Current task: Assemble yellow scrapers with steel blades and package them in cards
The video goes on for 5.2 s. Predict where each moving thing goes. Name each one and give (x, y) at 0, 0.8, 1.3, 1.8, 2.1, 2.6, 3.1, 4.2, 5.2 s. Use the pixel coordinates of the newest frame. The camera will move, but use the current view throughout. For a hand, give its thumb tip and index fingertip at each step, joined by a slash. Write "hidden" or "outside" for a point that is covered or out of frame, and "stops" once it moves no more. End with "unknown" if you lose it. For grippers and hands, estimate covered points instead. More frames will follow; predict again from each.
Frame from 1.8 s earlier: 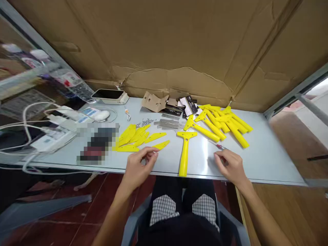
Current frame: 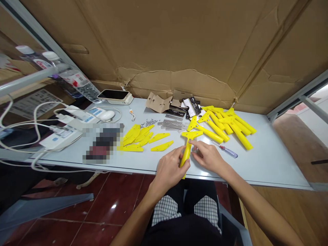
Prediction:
yellow scraper handle: (187, 152) (198, 152) (200, 155) (199, 149) (201, 149) (201, 153) (201, 155) (200, 150) (201, 149)
steel scraper blade: hidden hidden hidden hidden hidden (176, 128) (178, 119) (191, 129) (192, 126)
left hand: (185, 160)/(187, 148) (164, 139)/(166, 136) (174, 124)/(177, 124) (172, 122)/(176, 122) (172, 122)/(174, 122) (171, 124)/(173, 123) (179, 119)/(182, 118) (192, 131)/(188, 131) (191, 127)/(188, 128)
right hand: (195, 153)/(188, 144) (196, 149)/(193, 143) (197, 151)/(196, 143) (197, 150)/(198, 141) (201, 149)/(198, 143) (199, 152)/(196, 145) (197, 152)/(195, 145) (195, 150)/(196, 145) (196, 149)/(196, 145)

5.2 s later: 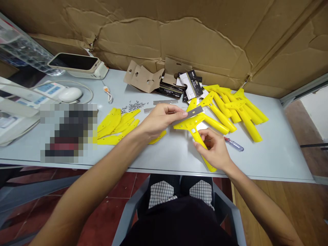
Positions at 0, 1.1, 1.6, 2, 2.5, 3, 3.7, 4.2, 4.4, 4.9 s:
yellow scraper handle: (201, 143) (201, 143) (201, 144) (201, 144) (201, 145) (198, 153) (201, 152) (197, 153) (197, 152) (197, 150)
steel scraper blade: (192, 113) (189, 113) (192, 118) (192, 118) (189, 120) (196, 126) (200, 124) (196, 124) stops
left hand: (191, 116)/(186, 117) (190, 114)/(186, 116) (194, 121)/(189, 119) (193, 121)/(191, 119) (190, 125)/(190, 124) (192, 126)/(193, 127) (191, 125)/(190, 128) (190, 124)/(189, 127) (189, 123)/(189, 126) (189, 122)/(187, 125)
right hand: (195, 143)/(195, 137) (195, 142)/(195, 136) (194, 142)/(195, 136) (194, 143)/(195, 136) (194, 144)/(194, 137) (198, 125)/(198, 129) (203, 123)/(202, 129) (202, 124)/(200, 129) (202, 126)/(201, 129) (205, 124)/(202, 127)

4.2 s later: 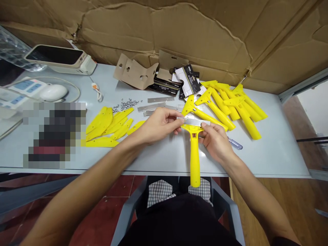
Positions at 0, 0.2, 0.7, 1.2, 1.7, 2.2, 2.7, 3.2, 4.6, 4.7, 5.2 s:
yellow blade cover plate: (137, 127) (137, 127) (137, 127) (137, 127) (137, 127) (138, 129) (133, 130) (191, 133) (205, 134) (205, 134) (199, 134)
left hand: (187, 123)/(186, 126) (186, 122)/(186, 125) (186, 121)/(184, 123) (102, 120)/(104, 117) (139, 127)/(143, 122) (143, 125)/(151, 118) (142, 122)/(139, 102) (188, 127)/(180, 120) (197, 124)/(192, 125) (197, 124)/(192, 125) (194, 129)/(195, 123)

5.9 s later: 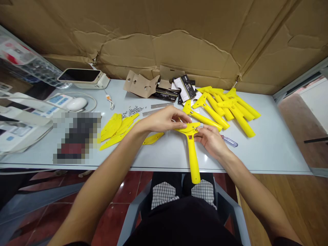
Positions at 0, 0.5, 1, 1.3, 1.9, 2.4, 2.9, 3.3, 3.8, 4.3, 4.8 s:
yellow blade cover plate: (188, 128) (180, 127) (183, 133) (184, 124) (190, 126) (189, 127) (190, 127) (190, 128) (190, 128) (188, 125) (189, 125)
left hand: (187, 128)/(192, 124) (177, 128)/(182, 123) (181, 125)/(183, 129) (185, 125)/(185, 125) (192, 126)/(186, 124) (191, 128)/(189, 124) (191, 127)/(190, 123) (191, 129)/(189, 125) (191, 129)/(192, 126) stops
right hand: (195, 128)/(192, 130) (195, 126)/(193, 130) (195, 126)/(194, 129) (195, 126)/(193, 129) (196, 126)/(194, 129) (197, 124)/(192, 129) (198, 123)/(190, 128) (201, 119)/(193, 126) (197, 123)/(193, 128) stops

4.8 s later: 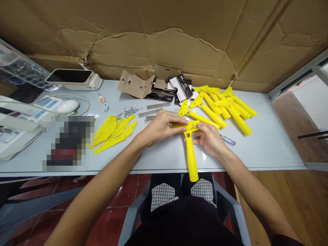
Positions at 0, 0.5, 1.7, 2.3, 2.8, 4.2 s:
yellow scraper handle: (191, 151) (190, 152) (185, 153) (183, 137) (182, 137) (179, 140)
yellow blade cover plate: (187, 125) (186, 127) (186, 128) (188, 112) stops
left hand: (187, 129)/(190, 125) (186, 127)/(187, 124) (187, 125)/(185, 122) (191, 123)/(192, 117) (189, 123)/(190, 118) (192, 119)/(190, 120)
right hand: (195, 124)/(191, 127) (194, 126)/(192, 128) (191, 126)/(187, 128) (194, 112)/(193, 114) (193, 115)/(193, 112) (193, 121)/(188, 120)

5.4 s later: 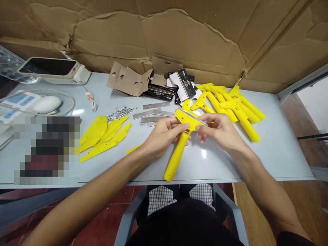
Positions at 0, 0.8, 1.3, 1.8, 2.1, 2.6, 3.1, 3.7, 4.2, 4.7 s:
yellow scraper handle: (179, 149) (175, 149) (171, 153) (167, 159) (167, 158) (166, 159) (167, 160) (166, 161) stops
steel scraper blade: (192, 115) (191, 116) (191, 123) (184, 125) (180, 125) (180, 126) hidden hidden (177, 122) (176, 122)
yellow blade cover plate: (190, 120) (189, 122) (188, 128) (183, 131) (179, 129) (178, 130) (182, 133) (178, 132) stops
small metal screw: hidden hidden hidden hidden hidden (136, 106) (165, 122) (173, 126) stops
left hand: (194, 127)/(192, 126) (189, 123)/(188, 129) (186, 129)/(188, 133) (181, 132)/(184, 136) (177, 131)/(179, 134) (177, 132)/(179, 136) (180, 133)/(181, 139) stops
right hand: (191, 130)/(194, 127) (198, 117)/(193, 122) (207, 119)/(202, 121) (191, 117)/(188, 120) (153, 100)/(150, 103) (144, 105)/(143, 108) (166, 121)/(169, 125) (175, 126)/(175, 129) (181, 125)/(172, 127) (187, 129)/(171, 130)

